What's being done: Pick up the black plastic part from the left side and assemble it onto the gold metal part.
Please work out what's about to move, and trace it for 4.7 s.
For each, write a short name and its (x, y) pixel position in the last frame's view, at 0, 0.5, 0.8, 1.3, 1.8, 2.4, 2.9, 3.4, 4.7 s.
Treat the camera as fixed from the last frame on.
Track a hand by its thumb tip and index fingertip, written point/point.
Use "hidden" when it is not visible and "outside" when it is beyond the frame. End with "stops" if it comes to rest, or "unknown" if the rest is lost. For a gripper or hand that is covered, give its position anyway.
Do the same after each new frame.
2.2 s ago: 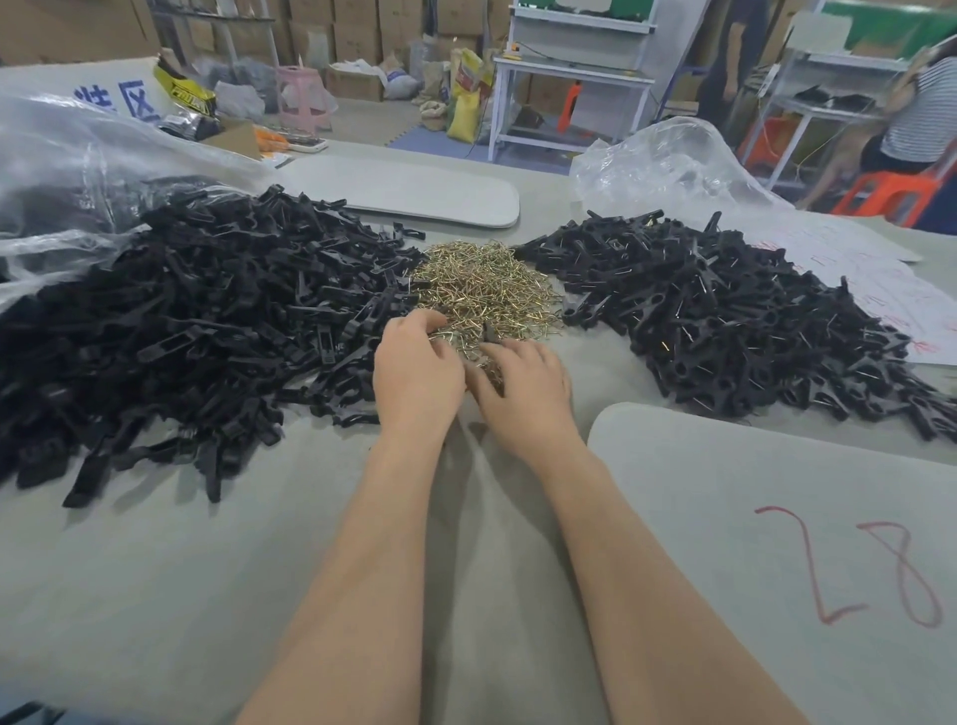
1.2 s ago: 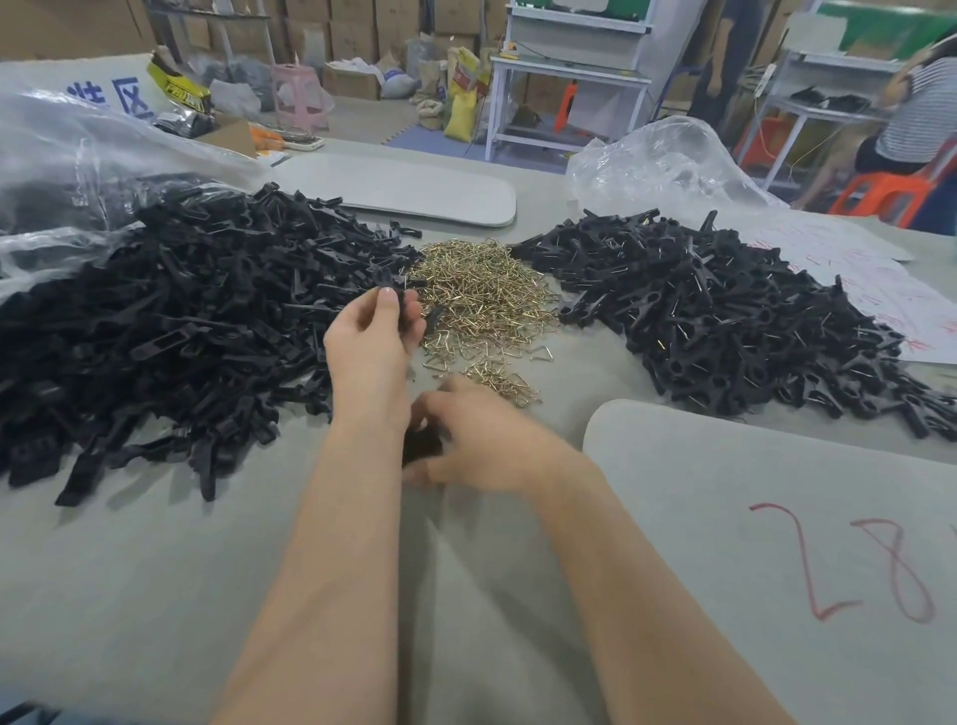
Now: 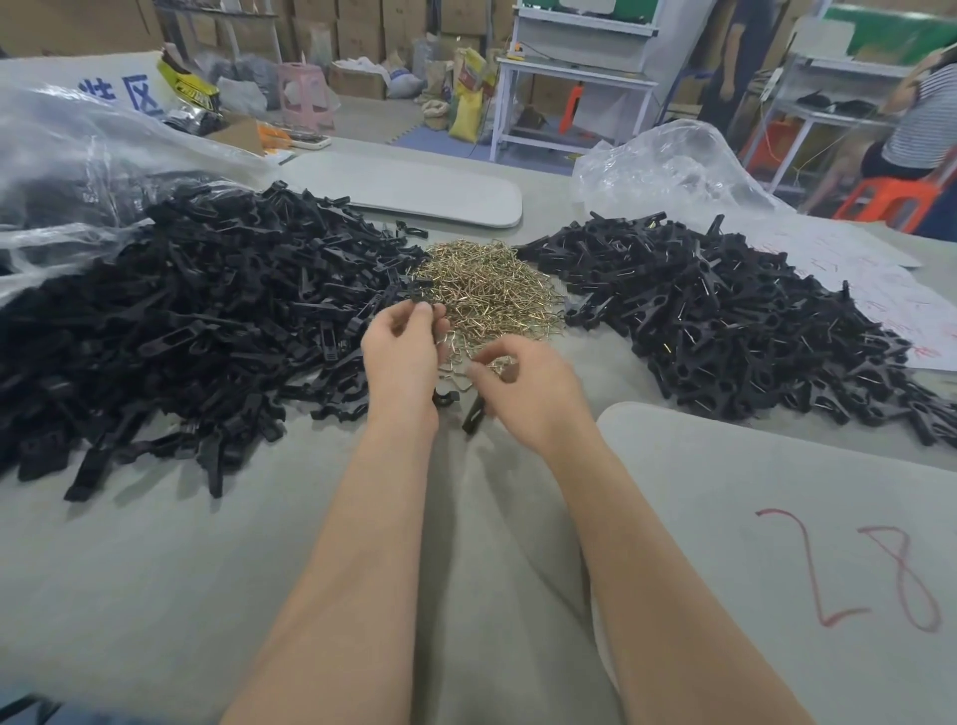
black plastic clip half: (420, 302) (455, 310) (499, 319) (505, 320) (511, 324) (453, 284) (439, 289) (440, 285) (451, 292)
black plastic clip half: (476, 413) (489, 352) (512, 319) (521, 321) (520, 327) (463, 288) (451, 292) (455, 291) (460, 298)
gold metal spring: hidden hidden hidden hidden hidden hidden (491, 412) (498, 446) (498, 446)
left hand: (425, 309)/(427, 298) (461, 317)/(462, 309) (498, 335)/(498, 326) (508, 341)/(514, 327) (506, 322)/(516, 318) (455, 303)/(462, 306) (447, 301)/(459, 306) (453, 301)/(459, 305) (473, 315)/(475, 315)
right hand: (465, 365)/(470, 364) (489, 361)/(492, 343) (523, 331)/(511, 315) (531, 329)/(528, 316) (534, 329)/(521, 317) (487, 392)/(502, 373) (514, 352)/(512, 346) (521, 376)/(510, 348) (516, 356)/(519, 353)

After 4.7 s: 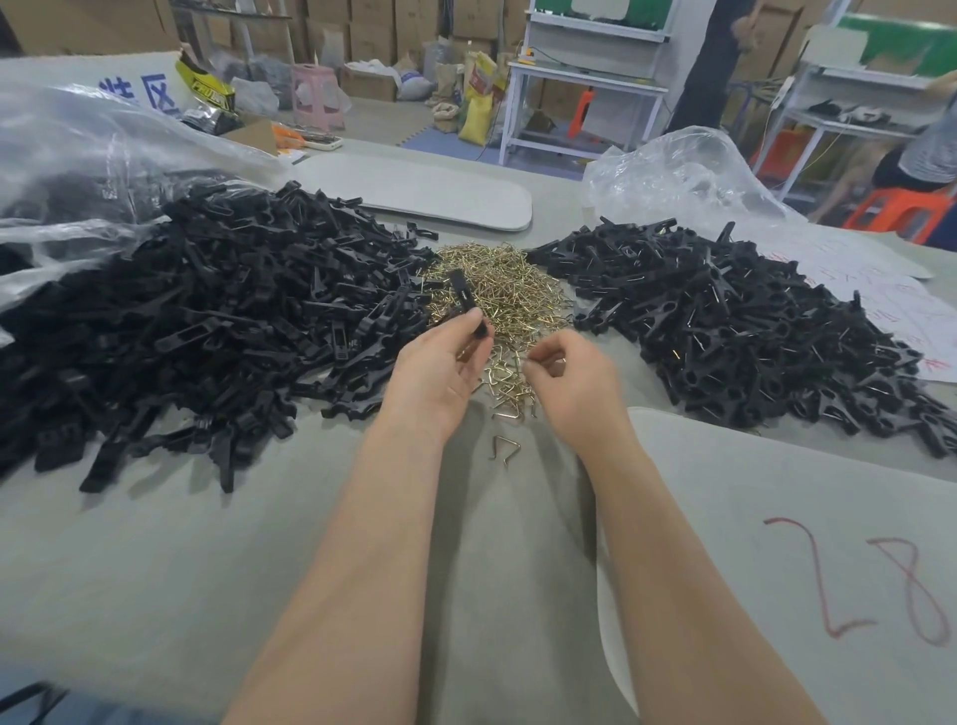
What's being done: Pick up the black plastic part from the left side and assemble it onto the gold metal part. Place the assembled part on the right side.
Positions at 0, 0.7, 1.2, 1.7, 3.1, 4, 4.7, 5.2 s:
black plastic clip half: (462, 294) (523, 333) (528, 338) (531, 341) (556, 340) hidden hidden hidden
black plastic clip half: (471, 300) (527, 350) (532, 355) (534, 358) (562, 355) hidden hidden hidden
gold metal spring: (525, 360) (571, 323) (555, 338) (544, 347) hidden hidden hidden hidden
black plastic clip half: hidden hidden hidden hidden hidden hidden (411, 317) (487, 320)
black plastic clip half: hidden hidden hidden hidden hidden (458, 402) (448, 405) (511, 340)
left hand: (483, 317)/(486, 318) (515, 352)/(518, 327) (515, 356)/(525, 332) (518, 362)/(526, 340) (567, 365)/(572, 340) (427, 362)/(415, 350) (394, 317)/(393, 302) (478, 315)/(483, 282)
right hand: (525, 359)/(528, 356) (577, 325)/(577, 314) (564, 327)/(568, 332) (552, 334)/(555, 341) (559, 314)/(505, 357) (477, 400)/(474, 374) (430, 400)/(441, 381) (505, 344)/(513, 334)

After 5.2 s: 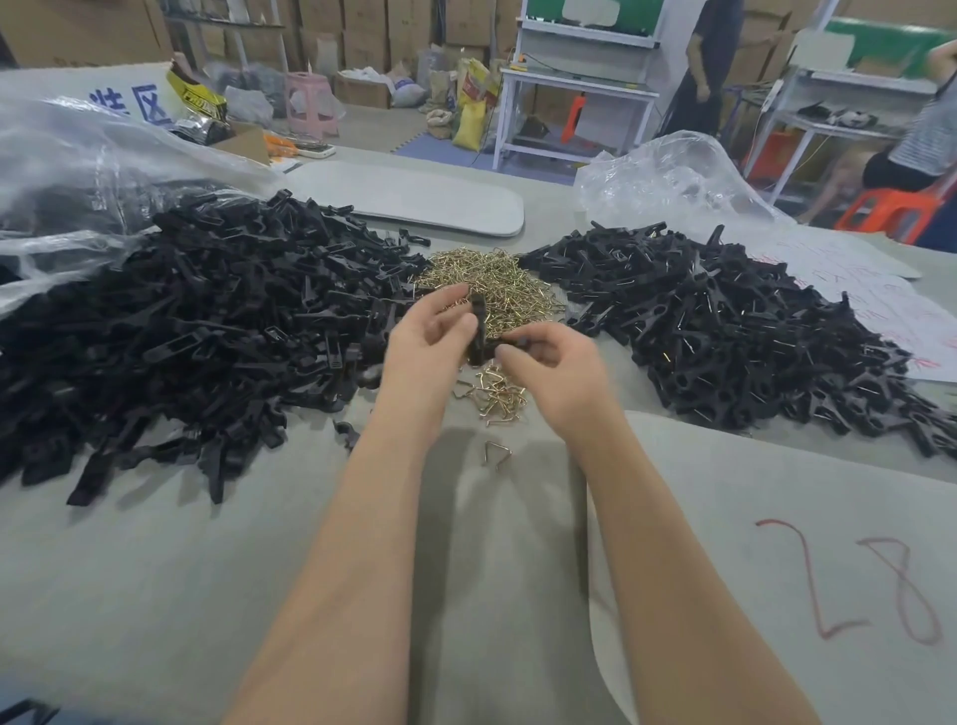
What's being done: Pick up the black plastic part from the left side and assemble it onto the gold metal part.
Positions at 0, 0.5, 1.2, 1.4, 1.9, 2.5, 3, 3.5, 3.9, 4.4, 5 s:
black plastic clip half: (477, 326) (495, 341) (496, 339) (496, 329) (504, 321) (496, 307) (438, 293) (463, 309) (489, 318) (502, 304) (536, 331)
black plastic clip half: (501, 345) (521, 335) (516, 336) (516, 331) (517, 323) (502, 312) (453, 296) (475, 313) (496, 320) (510, 307) (544, 346)
gold metal spring: hidden hidden hidden hidden hidden hidden (515, 363) (520, 368) (551, 351) (533, 361) (578, 339)
left hand: (468, 321)/(472, 288) (499, 338)/(495, 321) (494, 334)/(494, 316) (495, 335)/(489, 307) (501, 336)/(502, 312) (478, 317)/(477, 308) (445, 308)/(449, 310) (468, 324)/(472, 330) (489, 338)/(492, 335) (501, 328)/(499, 326) (532, 354)/(529, 334)
right hand: (495, 350)/(503, 339) (522, 341)/(513, 321) (523, 339)/(520, 312) (522, 339)/(526, 311) (522, 336)/(521, 316) (522, 349)/(538, 343) (516, 362)/(513, 353) (518, 361)/(521, 347) (557, 339)/(550, 319) (552, 361)/(530, 351) (589, 335)/(587, 333)

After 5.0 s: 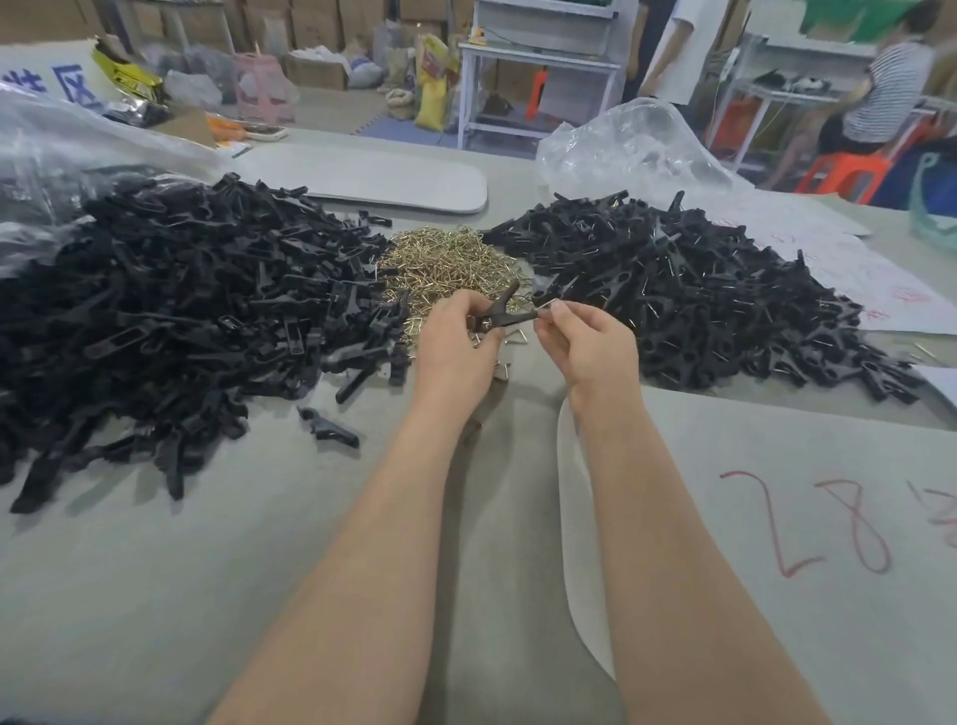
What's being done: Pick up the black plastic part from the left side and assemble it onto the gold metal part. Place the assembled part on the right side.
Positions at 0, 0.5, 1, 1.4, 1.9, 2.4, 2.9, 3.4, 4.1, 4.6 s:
black plastic clip half: (501, 303) (504, 318) (511, 321) (513, 322) (515, 321) (533, 316) (525, 307) hidden hidden hidden
black plastic clip half: (510, 318) (511, 336) (516, 340) (518, 342) (520, 339) (548, 326) (537, 321) hidden hidden hidden
gold metal spring: (543, 309) (525, 324) (529, 327) (534, 327) (531, 326) hidden hidden hidden hidden hidden
black plastic clip half: hidden hidden hidden hidden hidden hidden hidden hidden (469, 321) (480, 299)
left hand: (499, 327)/(494, 307) (490, 333)/(495, 311) (496, 336)/(504, 313) (499, 343)/(507, 319) (503, 342)/(509, 320) (533, 339)/(532, 319) (539, 334)/(543, 310) (410, 342)/(380, 321) (486, 321)/(493, 305) (484, 318)/(472, 294)
right hand: (554, 304)/(552, 302) (531, 314)/(535, 320) (535, 321)/(537, 328) (540, 316)/(548, 334) (536, 313)/(545, 331) (540, 289)/(484, 342) (528, 279)/(481, 337) (582, 288)/(688, 268) (481, 313)/(472, 338) (511, 307)/(496, 305)

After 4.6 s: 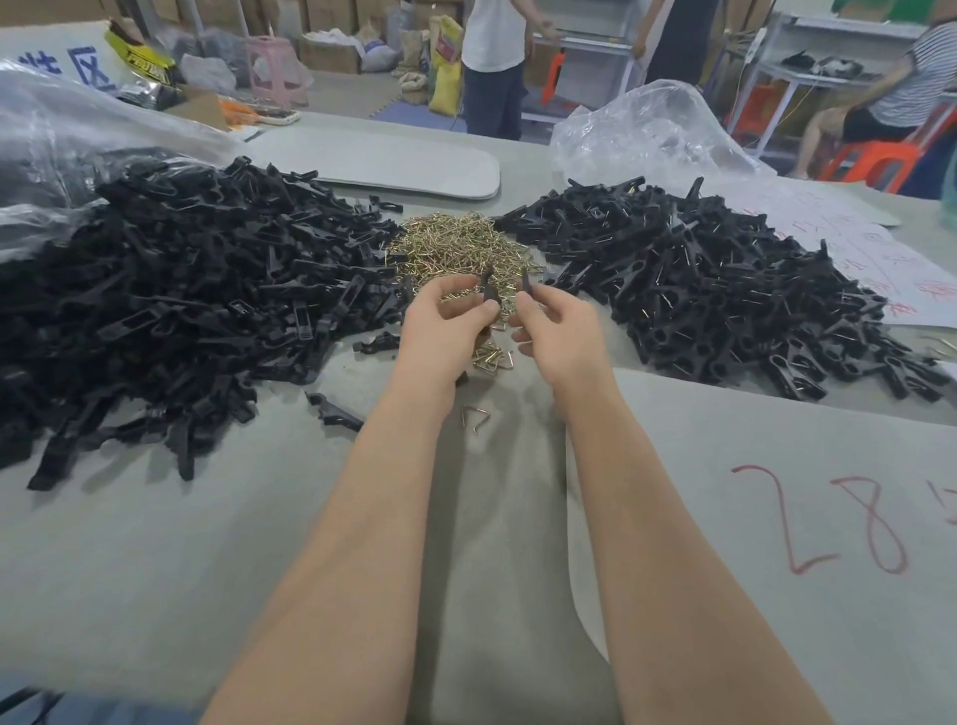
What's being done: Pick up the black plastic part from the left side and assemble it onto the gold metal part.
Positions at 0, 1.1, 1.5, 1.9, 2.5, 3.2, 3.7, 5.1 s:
black plastic clip half: (489, 287) (494, 294) (494, 289) (491, 282) (433, 252) (488, 269) (504, 298) (516, 309)
black plastic clip half: (525, 286) (512, 292) (508, 291) (511, 310) (447, 256) (494, 272) (510, 316) (520, 326)
gold metal spring: hidden hidden hidden hidden (485, 361) (536, 287) (538, 298) (539, 311)
left hand: (493, 306)/(481, 282) (495, 305)/(490, 286) (495, 304)/(492, 287) (505, 289)/(500, 286) (432, 264)/(439, 266) (480, 289)/(474, 276) (491, 322)/(493, 299) (504, 330)/(513, 313)
right hand: (520, 295)/(505, 293) (518, 301)/(523, 274) (519, 302)/(506, 276) (513, 298)/(512, 293) (472, 358)/(485, 348) (538, 284)/(536, 284) (539, 289)/(542, 302) (543, 306)/(548, 324)

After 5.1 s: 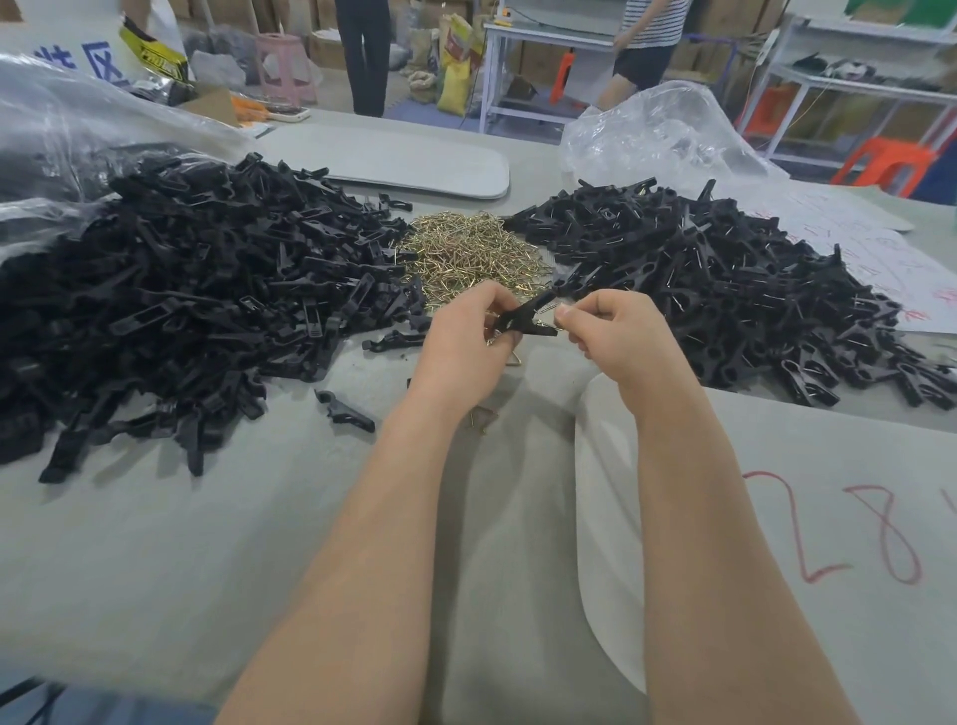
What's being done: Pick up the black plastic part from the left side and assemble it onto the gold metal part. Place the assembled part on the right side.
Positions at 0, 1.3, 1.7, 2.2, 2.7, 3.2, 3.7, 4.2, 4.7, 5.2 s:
black plastic clip half: (526, 309) (544, 288) hidden hidden hidden hidden hidden hidden hidden hidden
black plastic clip half: (531, 327) (554, 303) hidden hidden hidden hidden hidden hidden hidden hidden
black plastic clip half: hidden hidden (413, 296) (427, 300) (489, 291) (500, 293) (507, 296) (492, 300) (499, 283) (500, 278)
black plastic clip half: hidden hidden (466, 355) (469, 344) (507, 283) (522, 287) stops
left hand: (514, 331)/(524, 313) (550, 318)/(553, 298) (424, 300)/(404, 272) (425, 302)/(423, 286) (486, 306)/(504, 284) (503, 297)/(497, 281) (507, 309)/(521, 280) (513, 297)/(502, 293) (503, 291)/(518, 276) (504, 290)/(522, 277)
right hand: (553, 307)/(559, 325) (546, 268)/(509, 319) (638, 250)/(728, 247) (473, 339)/(475, 321) (495, 297)/(504, 295) (514, 296)/(519, 290) (525, 285)/(524, 281) (528, 286)/(520, 271) stops

